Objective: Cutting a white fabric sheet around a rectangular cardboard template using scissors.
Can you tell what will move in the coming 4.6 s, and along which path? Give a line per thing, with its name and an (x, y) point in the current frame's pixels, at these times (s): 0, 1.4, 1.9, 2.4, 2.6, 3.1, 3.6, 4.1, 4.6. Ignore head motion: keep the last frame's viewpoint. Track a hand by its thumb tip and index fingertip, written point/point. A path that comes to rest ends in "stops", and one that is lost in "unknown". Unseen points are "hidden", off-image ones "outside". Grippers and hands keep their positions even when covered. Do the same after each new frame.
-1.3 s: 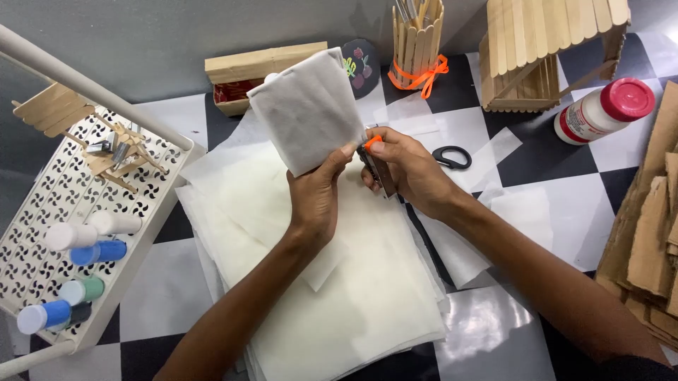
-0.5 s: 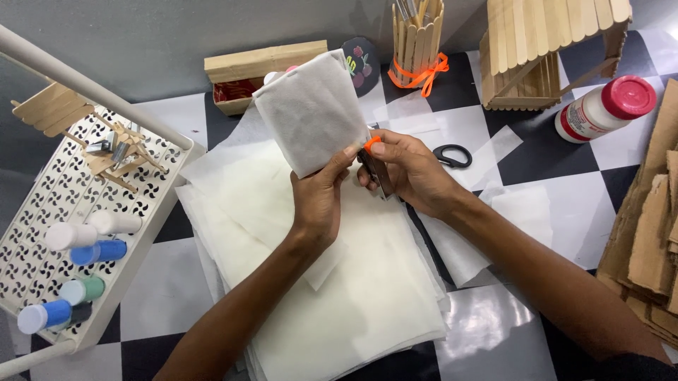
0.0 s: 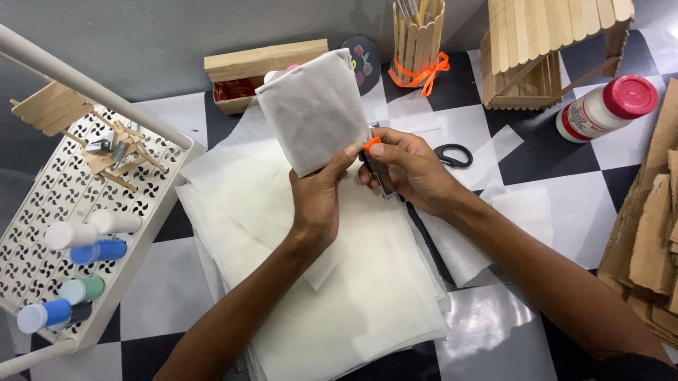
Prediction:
cardboard rectangle wrapped in white fabric: (314, 110) (314, 113) (314, 113) (304, 108) (306, 109) (315, 112) (316, 114) (327, 113) (318, 110)
left hand: (365, 147)/(349, 139) (358, 152)/(345, 147) (358, 152)/(347, 149) (351, 144)/(340, 145) (354, 144)/(342, 143) (367, 151)/(355, 147) (365, 153)/(353, 148) (366, 150)/(354, 154) (357, 146)/(344, 151)
right hand: (371, 150)/(354, 141) (376, 140)/(357, 150) (383, 130)/(359, 154) (383, 132)/(351, 143) (379, 139)/(350, 145) (370, 146)/(352, 145) (371, 143)/(356, 147) (375, 146)/(364, 149) (380, 142)/(356, 145)

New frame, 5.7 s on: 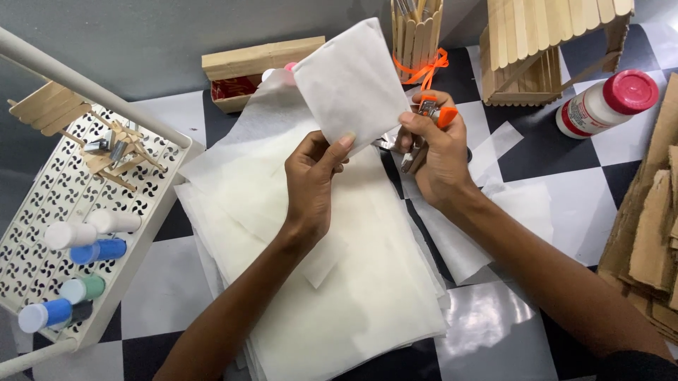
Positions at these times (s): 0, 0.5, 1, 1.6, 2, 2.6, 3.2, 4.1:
cardboard rectangle wrapped in white fabric: (353, 87) (323, 76) (341, 86) (357, 92) (353, 88) (357, 92) (372, 80) (362, 86)
metal stapler with orange tip: (422, 132) (381, 166) stops
left hand: (350, 139)/(344, 136) (333, 131)/(324, 126) (355, 143)/(344, 135) (371, 149)/(362, 139) (349, 141)/(347, 136) (354, 148)/(352, 144) (373, 147)/(353, 126) (367, 147)/(357, 133)
right hand: (403, 113)/(418, 99) (369, 178)/(375, 138) (373, 136)/(371, 139) (370, 139)/(372, 137) (374, 137)/(376, 133) (366, 144)/(372, 140) (373, 140)/(380, 131) (372, 143)/(378, 137)

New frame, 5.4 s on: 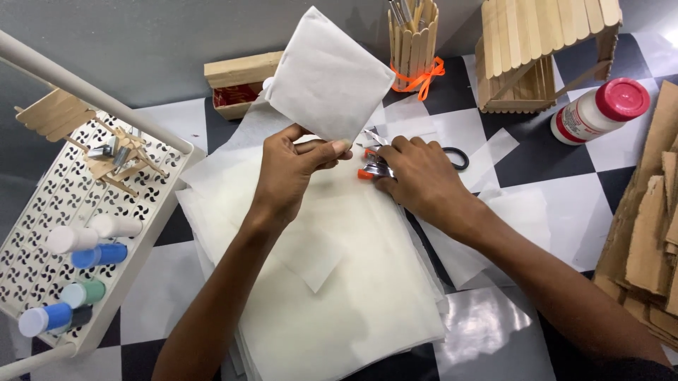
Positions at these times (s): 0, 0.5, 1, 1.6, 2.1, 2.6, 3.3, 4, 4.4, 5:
cardboard rectangle wrapped in white fabric: (328, 78) (332, 72) (339, 81) (343, 93) (345, 91) (343, 89) (343, 94) stops
left hand: (347, 146)/(334, 128) (344, 142)/(337, 128) (350, 146)/(343, 135) (360, 153)/(353, 147) (354, 145)/(351, 147) (352, 145)/(348, 140) (355, 145)/(351, 144) (355, 147)/(353, 147) (354, 146)/(352, 145) (370, 146)/(362, 147)
right hand: (381, 182)/(382, 154) (377, 142)/(363, 149) (370, 145)/(354, 151) (364, 147)/(359, 159) (365, 147)/(367, 160) (364, 146)/(363, 158) (364, 147)/(364, 160) (365, 150)/(363, 157) (364, 152)/(361, 157) (363, 156)/(365, 162)

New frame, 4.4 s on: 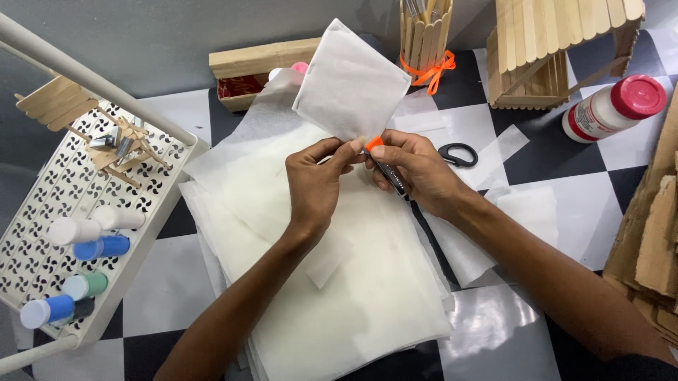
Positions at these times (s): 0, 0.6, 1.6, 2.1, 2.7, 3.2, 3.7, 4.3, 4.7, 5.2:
cardboard rectangle wrapped in white fabric: (351, 86) (354, 89) (341, 81) (325, 80) (337, 87) (363, 116) (362, 149) (370, 170) (367, 169) (370, 180)
metal stapler with orange tip: (388, 167) (392, 175) (389, 167) (383, 163) (424, 163) stops
left hand: (362, 141)/(359, 140) (378, 142)/(369, 142) (352, 131)/(350, 130) (342, 127)/(342, 130) (355, 133)/(346, 133) (312, 115)/(306, 125) (334, 127)/(341, 122) (354, 136)/(362, 134) (357, 136)/(364, 127) (358, 148)/(372, 131)
right hand: (371, 148)/(368, 153) (370, 152)/(372, 158) (379, 148)/(366, 153) (371, 167)/(380, 135) (382, 144)/(374, 128) (411, 117)/(410, 112) (402, 118)/(401, 109) (387, 128)/(384, 125) (391, 131)/(383, 124) (396, 136)/(378, 133)

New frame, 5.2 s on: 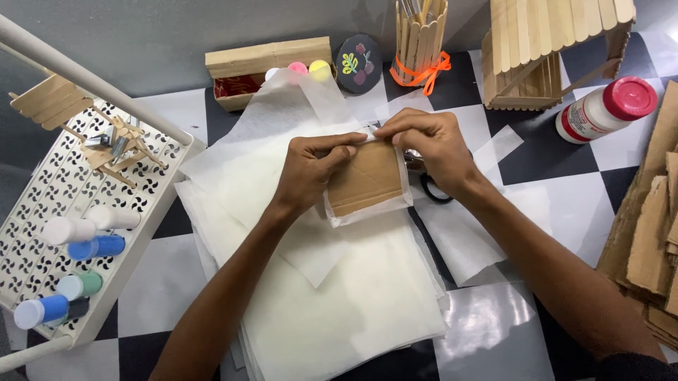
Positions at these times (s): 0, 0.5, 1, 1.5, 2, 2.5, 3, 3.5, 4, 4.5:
cardboard rectangle wrapped in white fabric: (366, 180) (363, 180) (364, 172) (369, 161) (365, 136) (355, 124) (357, 120) (368, 94) (365, 91) (363, 86)
left hand: (354, 147)/(368, 132) (351, 154)/(368, 141) (350, 128)/(371, 124) (360, 147)/(369, 135) (355, 141)/(366, 130) (365, 149)/(373, 141) (375, 158)/(382, 146) (336, 113)/(314, 106) (347, 132)/(342, 140) (352, 136)/(340, 146)
right hand: (392, 136)/(374, 133) (390, 134)/(384, 145) (391, 133)/(380, 134) (395, 126)/(386, 131) (399, 119)/(412, 111) (382, 131)/(386, 156) (386, 142)/(386, 158) (402, 116)/(400, 126) (400, 116)/(396, 124) (399, 114)/(396, 122)

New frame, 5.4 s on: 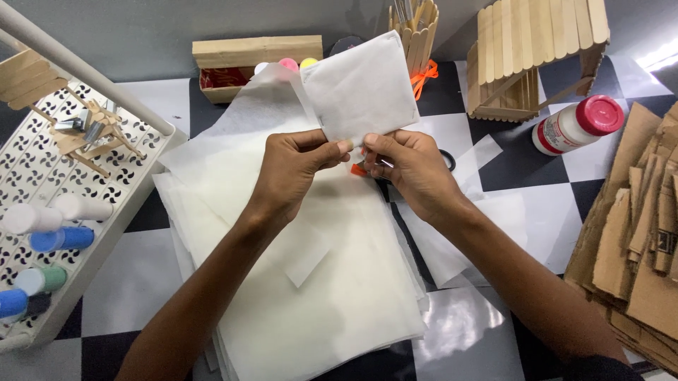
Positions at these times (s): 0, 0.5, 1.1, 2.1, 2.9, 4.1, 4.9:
cardboard rectangle wrapped in white fabric: (359, 90) (358, 95) (366, 87) (365, 93) (365, 94) (350, 85) (342, 78)
left hand: (348, 147)/(344, 136) (350, 151)/(347, 139) (351, 146)/(351, 152) (347, 142)/(343, 133) (350, 146)/(345, 140) (339, 141)/(332, 139) (339, 135)/(332, 128)
right hand: (367, 137)/(367, 150) (365, 138)/(367, 149) (370, 140)/(371, 142) (364, 140)/(362, 144) (361, 146)/(361, 149) (356, 156)/(367, 159) (373, 138)/(357, 142)

